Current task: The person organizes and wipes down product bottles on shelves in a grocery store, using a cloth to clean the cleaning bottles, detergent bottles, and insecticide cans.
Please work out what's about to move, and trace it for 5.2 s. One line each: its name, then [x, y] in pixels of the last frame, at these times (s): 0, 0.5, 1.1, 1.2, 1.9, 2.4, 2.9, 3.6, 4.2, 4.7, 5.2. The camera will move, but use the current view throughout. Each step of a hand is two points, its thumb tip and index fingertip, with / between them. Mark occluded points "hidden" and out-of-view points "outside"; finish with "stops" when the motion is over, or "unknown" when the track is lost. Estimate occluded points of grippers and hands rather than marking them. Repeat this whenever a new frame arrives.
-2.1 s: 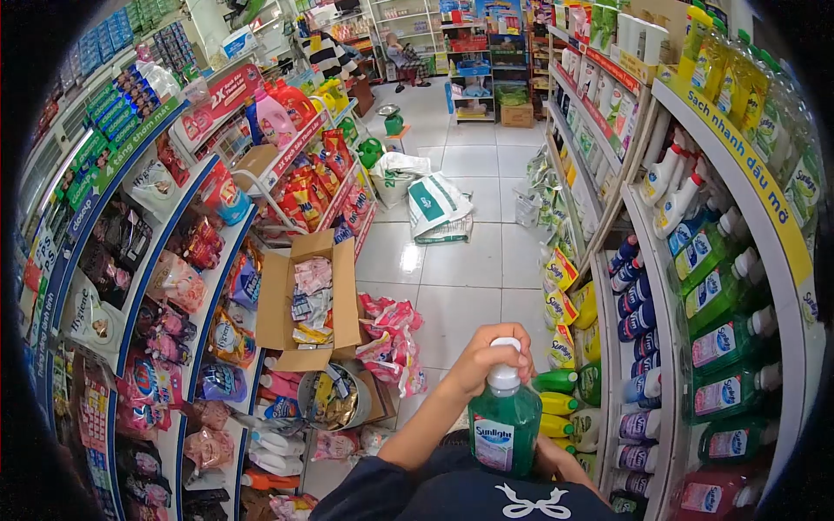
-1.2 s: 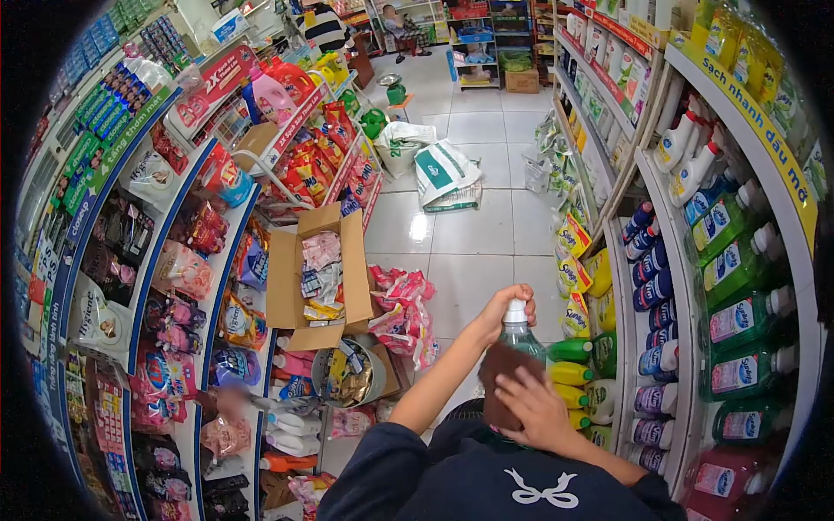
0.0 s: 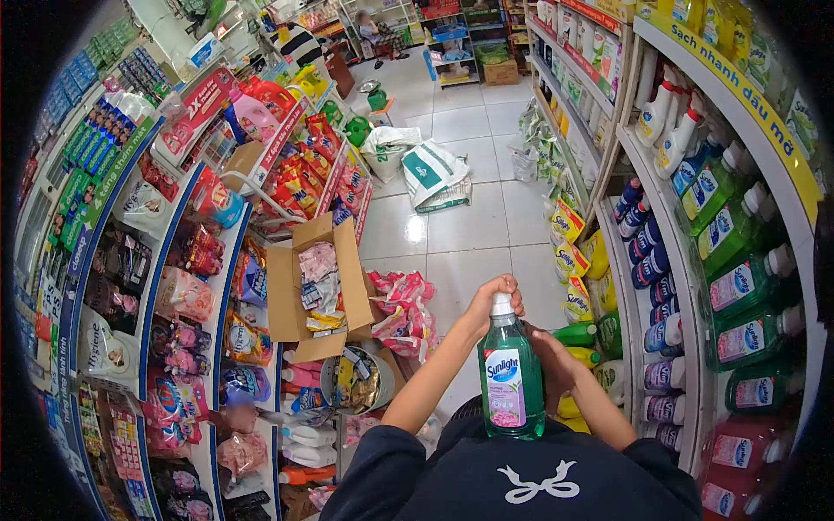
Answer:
green Sunlight bottle: [509, 376] [502, 377] [494, 380] [494, 380] [473, 379] [493, 359] [480, 373] [509, 394] [535, 394] [563, 412] [647, 403]
brown cloth: [549, 374] [540, 390] [526, 369] [519, 356] [516, 413] [529, 393] [513, 416] [547, 388] [545, 419] hidden hidden
left hand: [509, 288]/[510, 289] [486, 292]/[492, 293] [472, 298]/[478, 299] [472, 299]/[478, 301] [445, 307]/[448, 312] [484, 298]/[485, 302] [457, 299]/[459, 303] [496, 412]/[499, 392] [556, 369]/[560, 358] [568, 417]/[576, 392] [630, 414]/[636, 402]
right hand: [533, 331]/[513, 333] [503, 359]/[483, 365] [503, 359]/[493, 351] [506, 346]/[489, 344] [510, 442]/[514, 400] [486, 426]/[477, 405] [515, 424]/[515, 416] [524, 362]/[508, 359] [548, 372]/[511, 378] [561, 377]/[535, 375] [597, 389]/[580, 384]

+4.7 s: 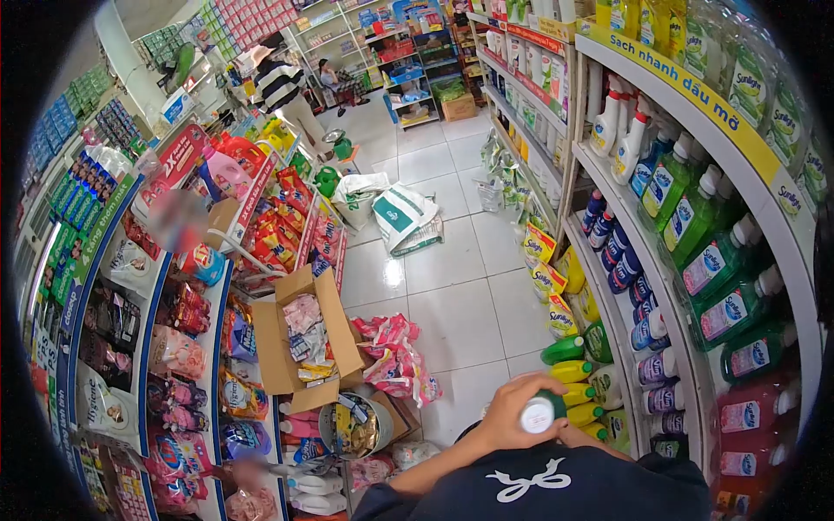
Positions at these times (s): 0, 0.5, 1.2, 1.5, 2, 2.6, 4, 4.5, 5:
green Sunlight bottle: [546, 410] [597, 396] [756, 381] [753, 366] [743, 373] [746, 362] stops
brown cloth: hidden hidden [617, 448] [614, 448] [626, 445] [634, 443] hidden hidden [505, 490]
pink Sunlight bottle: [752, 412] [752, 412] [752, 412] [752, 412] [752, 412] [752, 412] [685, 445] [591, 484] outside
left hand: [557, 418]/[559, 394] [615, 404]/[619, 391] [765, 393]/[769, 373] [764, 378]/[764, 364] [781, 354]/[773, 340] [779, 370]/[786, 350] [722, 449]/[727, 437] [622, 500]/[623, 488] outside
right hand: [551, 388]/[525, 391] [588, 394]/[571, 392] [627, 438]/[617, 433] [633, 450]/[622, 446] [637, 452]/[627, 449] [647, 447]/[638, 444] [650, 418]/[640, 417] [595, 436]/[582, 437] [512, 493]/[498, 493]

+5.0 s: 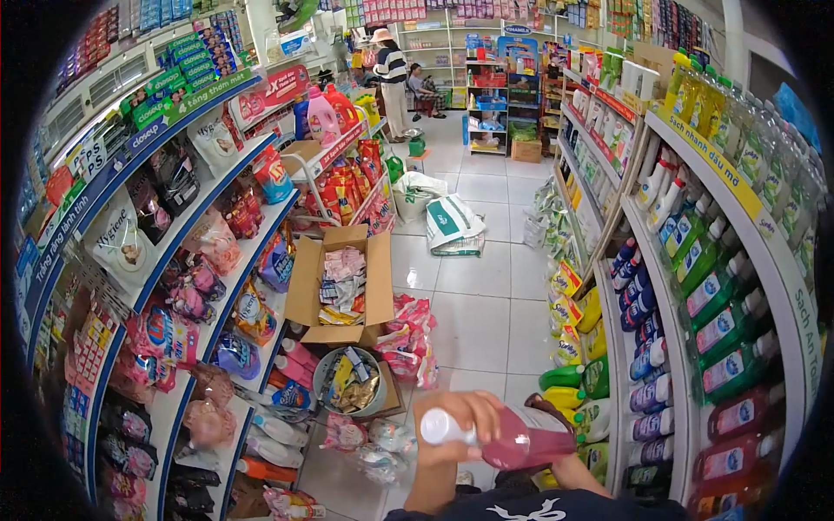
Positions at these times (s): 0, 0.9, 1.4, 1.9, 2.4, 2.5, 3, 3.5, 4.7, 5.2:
brown cloth: [543, 406] [494, 490] [472, 492] [447, 454] [493, 493] [496, 492] [522, 466] [519, 476] [518, 512] outside
pink Sunlight bottle: [515, 438] [453, 509] [443, 504] [442, 485] [437, 507] [432, 498] [452, 496] [475, 501] [501, 501] [547, 483]
left hand: [475, 454]/[469, 428] outside/[438, 514] [446, 514]/[440, 500] [451, 486]/[438, 482] outside outside/[364, 506] [400, 518]/[390, 499] [458, 501]/[463, 482] [514, 507]/[513, 479] [588, 509]/[592, 500]
right hand: [549, 410]/[536, 410] [457, 461]/[445, 467] [446, 467]/[431, 468] [470, 463]/[455, 448] [497, 498]/[460, 467] [513, 484]/[469, 465] [525, 456]/[505, 443] [478, 455]/[458, 459] [509, 491]/[486, 492] [530, 488]/[515, 486]

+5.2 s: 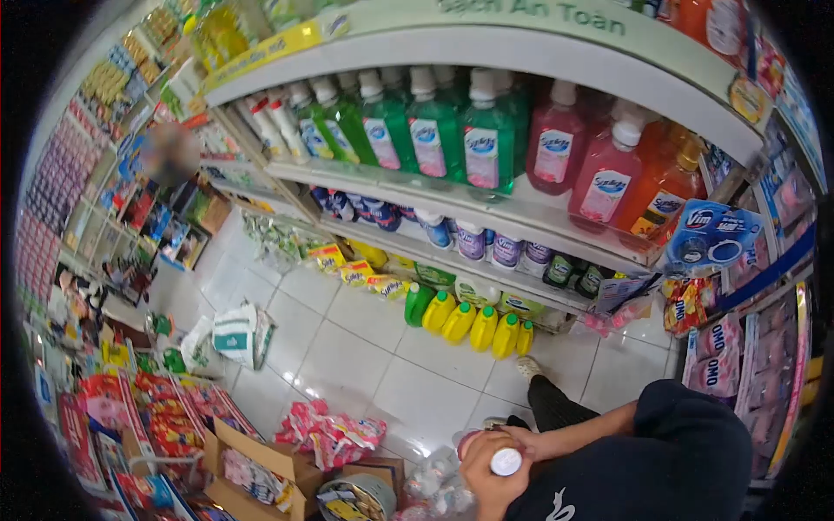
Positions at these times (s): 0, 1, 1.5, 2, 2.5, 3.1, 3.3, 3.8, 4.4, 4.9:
brown cloth: [551, 424] [617, 342] [610, 347] [611, 347] [615, 334] [605, 329] [602, 330] [589, 334] [595, 335] [601, 332]
pink Sunlight bottle: [478, 449] [562, 181] [545, 166] [556, 162] [546, 158] stops
left hand: [525, 448]/[513, 446] [580, 118]/[572, 120] [548, 118]/[542, 119] [565, 91]/[552, 91] [661, 192]/[664, 200] [790, 256]/[795, 260] [791, 261]/[795, 265] [750, 226]/[748, 240] [668, 147]/[654, 173] [639, 131]/[627, 115]
right hand: [494, 432]/[485, 444] [626, 309]/[614, 312] [618, 314]/[608, 317] [619, 322]/[609, 319] [621, 308]/[609, 305] [607, 311]/[592, 314] [609, 305]/[595, 305] [590, 308]/[579, 309] [583, 333]/[577, 326] [591, 328]/[580, 320]

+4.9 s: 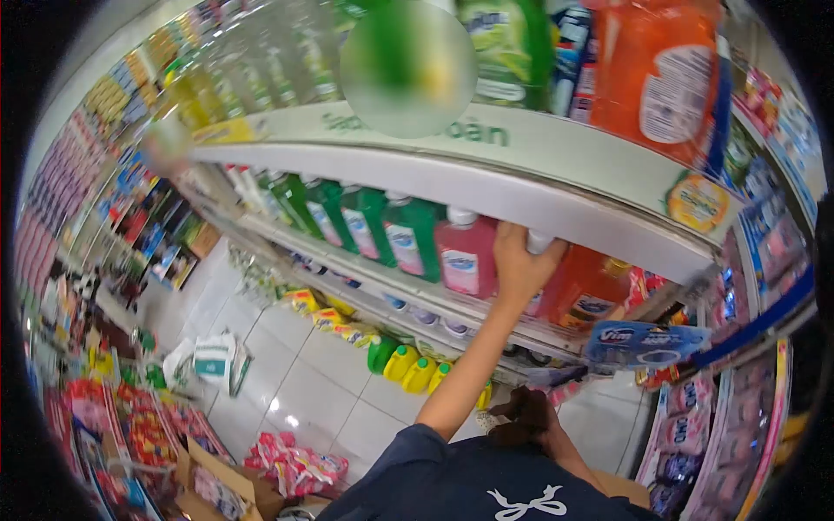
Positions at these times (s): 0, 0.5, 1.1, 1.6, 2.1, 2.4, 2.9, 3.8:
brown cloth: [520, 417] [523, 424] [415, 448] [387, 486] [313, 517] [364, 514] [379, 518] hidden
pink Sunlight bottle: [534, 276] [513, 368] [344, 499] outside outside outside outside outside
left hand: [553, 237]/[541, 219] [496, 375]/[488, 357] outside/[267, 520] outside outside outside outside outside
right hand: [507, 413]/[500, 402] [511, 391]/[489, 395] [411, 441]/[386, 454] [344, 464]/[350, 474] [313, 507]/[313, 508] [314, 511]/[321, 515] [338, 520]/outside [360, 481]/[350, 484]

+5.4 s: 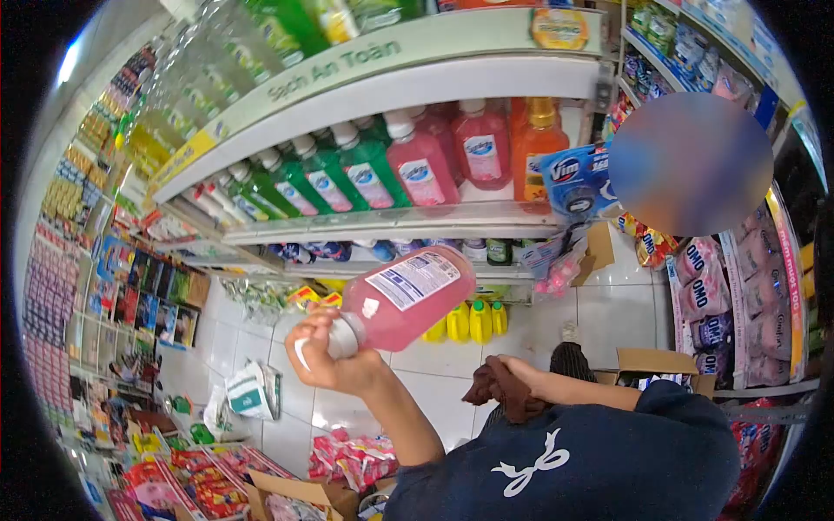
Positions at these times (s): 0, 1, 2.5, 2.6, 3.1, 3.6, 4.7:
brown cloth: [503, 388] [649, 231] [655, 145] [639, 130] [545, 65] [494, 53] [365, 89]
pink Sunlight bottle: [401, 297] [478, 165] hidden hidden hidden hidden hidden
left hand: [316, 331]/[311, 329] [442, 157]/[423, 156] [586, 193]/[589, 201] [590, 198]/[593, 205] [523, 101]/[524, 105] [514, 122]/[518, 126] [378, 141]/[381, 144]
right hand: [491, 358]/[479, 376] [641, 218]/[635, 222] [657, 135]/[650, 137] [639, 119]/[633, 123] [541, 63]/[537, 69] [491, 49]/[491, 59] [366, 90]/[366, 95]

